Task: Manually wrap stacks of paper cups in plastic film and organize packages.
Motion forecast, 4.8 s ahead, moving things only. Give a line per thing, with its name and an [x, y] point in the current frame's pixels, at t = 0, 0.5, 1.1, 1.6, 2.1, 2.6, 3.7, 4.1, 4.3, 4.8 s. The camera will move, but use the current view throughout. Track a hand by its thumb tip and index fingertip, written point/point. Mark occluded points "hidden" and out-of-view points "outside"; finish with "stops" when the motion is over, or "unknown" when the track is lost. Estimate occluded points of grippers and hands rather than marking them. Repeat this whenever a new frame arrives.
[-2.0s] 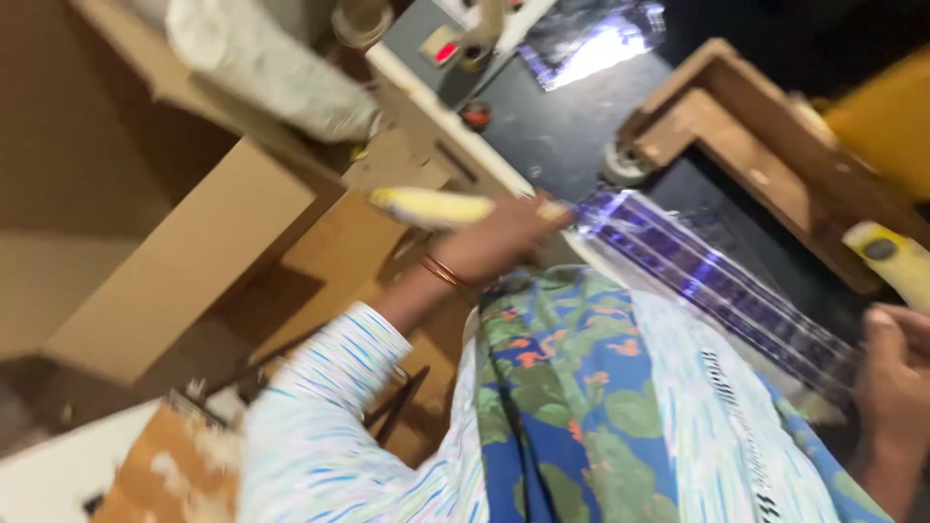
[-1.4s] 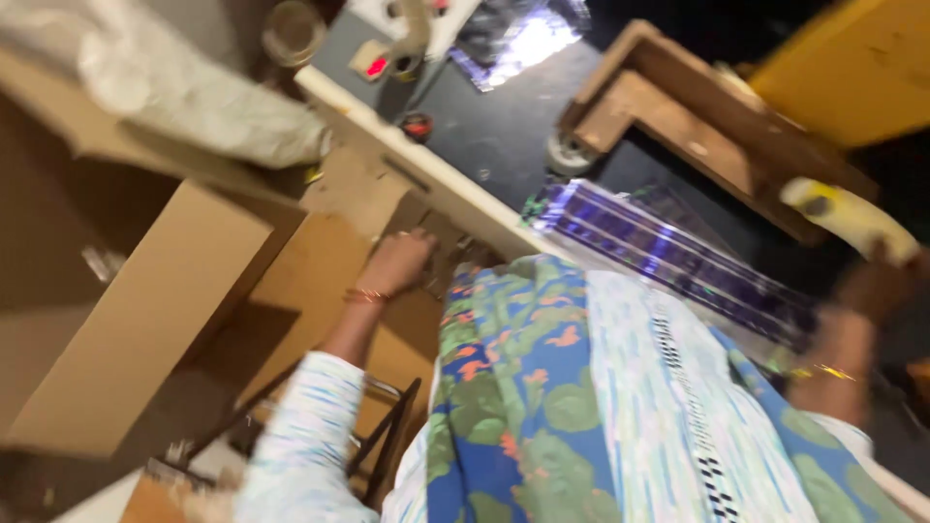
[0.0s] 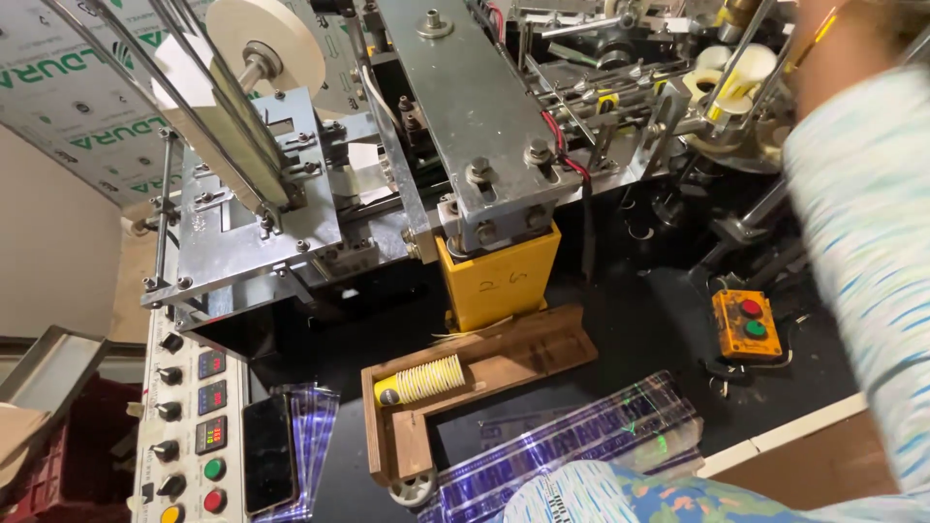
long stack of yellow paper cups: hidden hidden [468, 381] [463, 383] [463, 383] [455, 381] [453, 405] stops
clear plastic sleeve with purple print: hidden hidden hidden hidden hidden hidden [526, 475] [525, 482] [517, 494] [523, 494]

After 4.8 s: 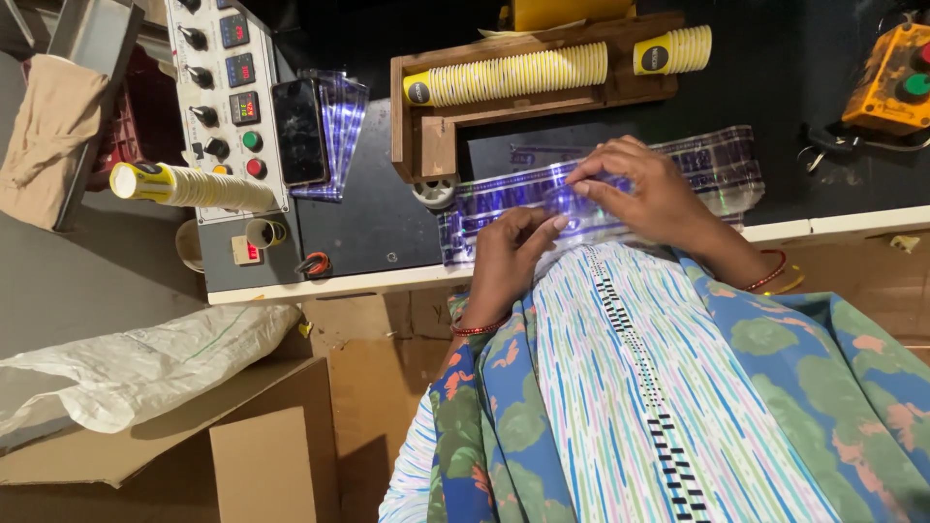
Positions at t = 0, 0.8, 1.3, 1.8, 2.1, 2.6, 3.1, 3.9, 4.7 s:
long stack of yellow paper cups: [506, 76] [506, 76] [524, 70] [517, 65] [519, 64] [514, 66] stops
clear plastic sleeve with purple print: [567, 200] [574, 194] [575, 190] [571, 186] [568, 184] [567, 182] stops
left hand: [564, 225]/[554, 215] [561, 219]/[543, 227] [545, 212]/[536, 212] [544, 204]/[532, 203] [543, 205]/[532, 204] [540, 203]/[530, 200] stops
right hand: [578, 196]/[572, 182] [626, 84]/[625, 75] [621, 59]/[623, 54] [623, 68]/[621, 61] [613, 65]/[621, 58] [611, 68]/[609, 63] [593, 67]/[604, 60] [579, 73]/[589, 64] [564, 73]/[575, 70]

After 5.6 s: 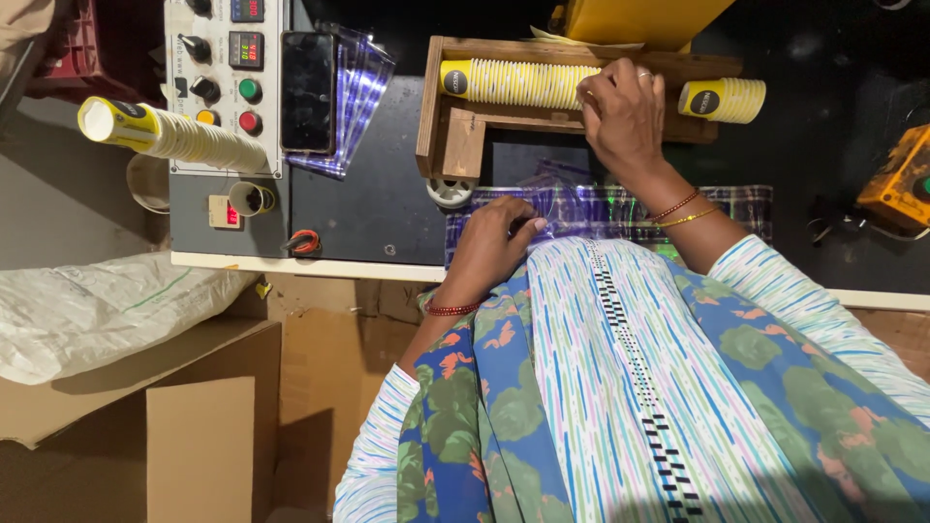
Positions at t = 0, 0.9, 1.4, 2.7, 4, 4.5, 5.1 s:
long stack of yellow paper cups: [546, 86] [553, 84] [556, 89] [562, 88] stops
right hand: [584, 99]/[588, 99] [578, 99]/[579, 99] [568, 101]/[581, 101] [561, 102]/[564, 99] [539, 103]/[554, 98] stops

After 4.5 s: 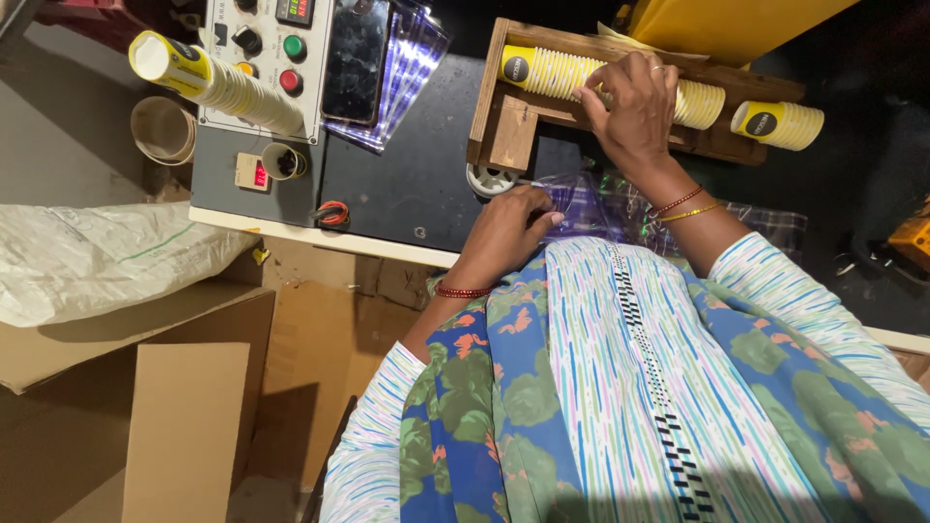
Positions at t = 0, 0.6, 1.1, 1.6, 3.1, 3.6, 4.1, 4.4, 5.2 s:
right hand: [580, 94]/[598, 92] [578, 94]/[596, 91] [577, 93]/[594, 88] [577, 96]/[584, 94] [562, 92]/[570, 90] [552, 91]/[571, 87] [552, 89]/[571, 86] [555, 88]/[563, 81] [544, 91]/[563, 87]

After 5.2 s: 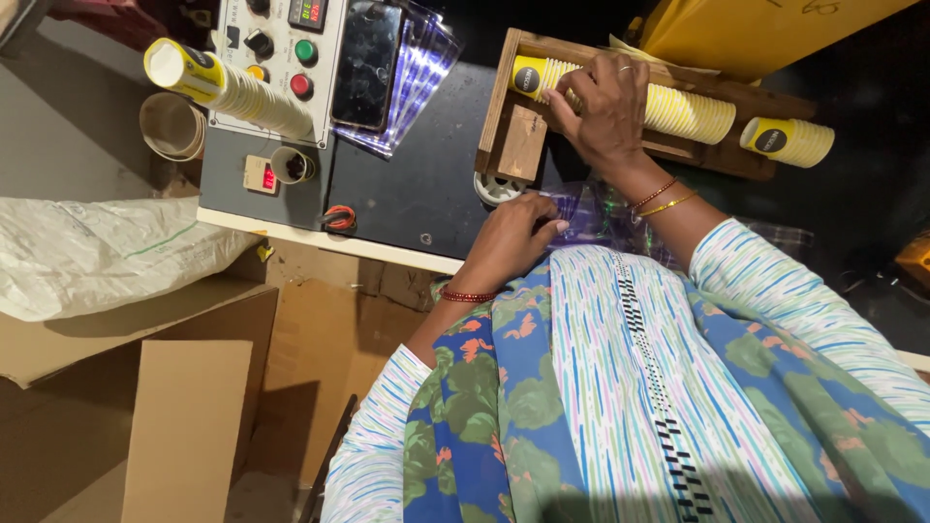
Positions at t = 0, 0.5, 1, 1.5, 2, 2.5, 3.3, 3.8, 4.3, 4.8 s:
long stack of yellow paper cups: [622, 97] [652, 69] [652, 69] [652, 69] [652, 69] [652, 69] [652, 69] [652, 69] [645, 90] [715, 151]
clear plastic sleeve with purple print: [589, 214] [609, 216] [636, 212] [646, 209] [692, 241] [685, 215] [643, 184] [599, 175] [562, 155] [596, 138]
left hand: [563, 225]/[551, 221] [575, 211]/[548, 216] [606, 195]/[610, 188] [524, 164]/[531, 142] [687, 209]/[689, 192] [671, 227]/[645, 235] [627, 133]/[614, 141] [604, 122]/[586, 134] [557, 102]/[544, 88] [611, 102]/[619, 99]
right hand: [549, 98]/[568, 94] [568, 124]/[577, 114] [663, 244]/[661, 224] [729, 215]/[733, 206] [712, 214]/[698, 195] [702, 217]/[721, 194] [648, 232]/[654, 240] [717, 126]/[728, 103] [712, 142]/[710, 141] [736, 161]/[724, 107]

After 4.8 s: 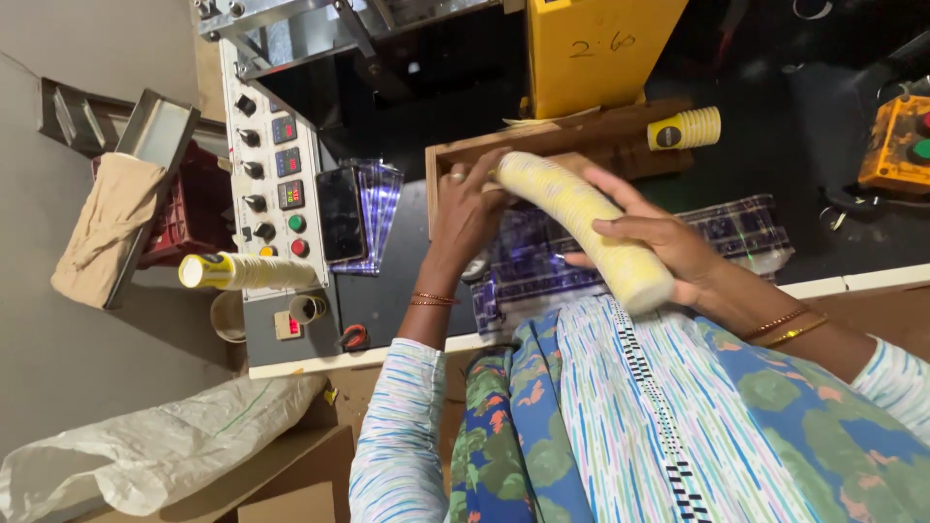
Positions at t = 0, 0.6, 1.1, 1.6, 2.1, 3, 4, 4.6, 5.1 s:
long stack of yellow paper cups: [584, 215] [579, 284] [612, 278] [584, 305] [635, 314] [734, 211] [574, 316] [401, 478] outside
clear plastic sleeve with purple print: [511, 232] [506, 150] [533, 145] [559, 286] [638, 303] [705, 217] [570, 307] [401, 478] outside
left hand: [507, 202]/[513, 197] [496, 124]/[498, 113] [602, 234]/[602, 216] [666, 351]/[675, 337] [651, 307]/[647, 218] [573, 215]/[582, 200] [590, 271]/[591, 268] [471, 376]/[462, 341] [358, 444]/[350, 437]
right hand: [596, 219]/[582, 173] [522, 217]/[493, 149] [621, 196]/[585, 179] [656, 345]/[650, 295] [664, 273]/[653, 293] [599, 262]/[592, 258] [605, 214]/[609, 202] [600, 171]/[607, 170] [667, 101]/[676, 65]

